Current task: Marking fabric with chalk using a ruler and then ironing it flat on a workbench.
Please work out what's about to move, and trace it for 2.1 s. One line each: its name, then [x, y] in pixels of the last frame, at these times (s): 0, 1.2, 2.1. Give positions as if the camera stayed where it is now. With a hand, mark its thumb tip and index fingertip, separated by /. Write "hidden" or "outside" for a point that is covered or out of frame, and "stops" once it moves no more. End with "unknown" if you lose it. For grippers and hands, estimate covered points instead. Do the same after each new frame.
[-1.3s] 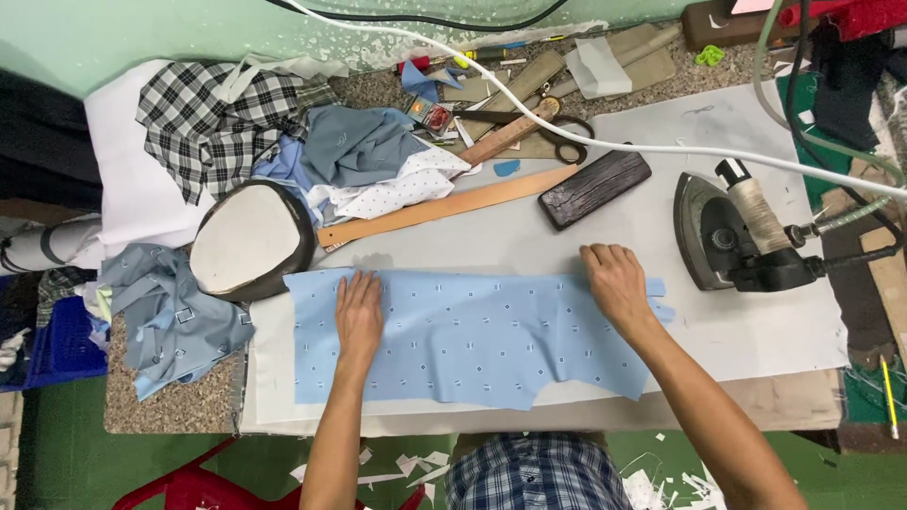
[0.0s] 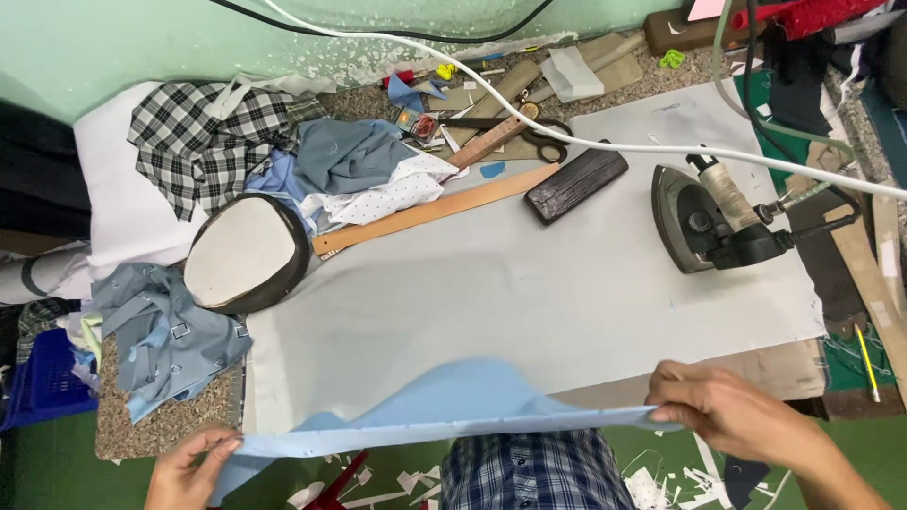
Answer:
light blue patterned fabric piece: [451, 411] [453, 333] [453, 324]
left hand: [238, 439]/[241, 428] [446, 288]/[434, 262] [605, 303]/[589, 261]
right hand: [647, 413]/[641, 402] [501, 285]/[504, 256] [702, 231]/[726, 192]

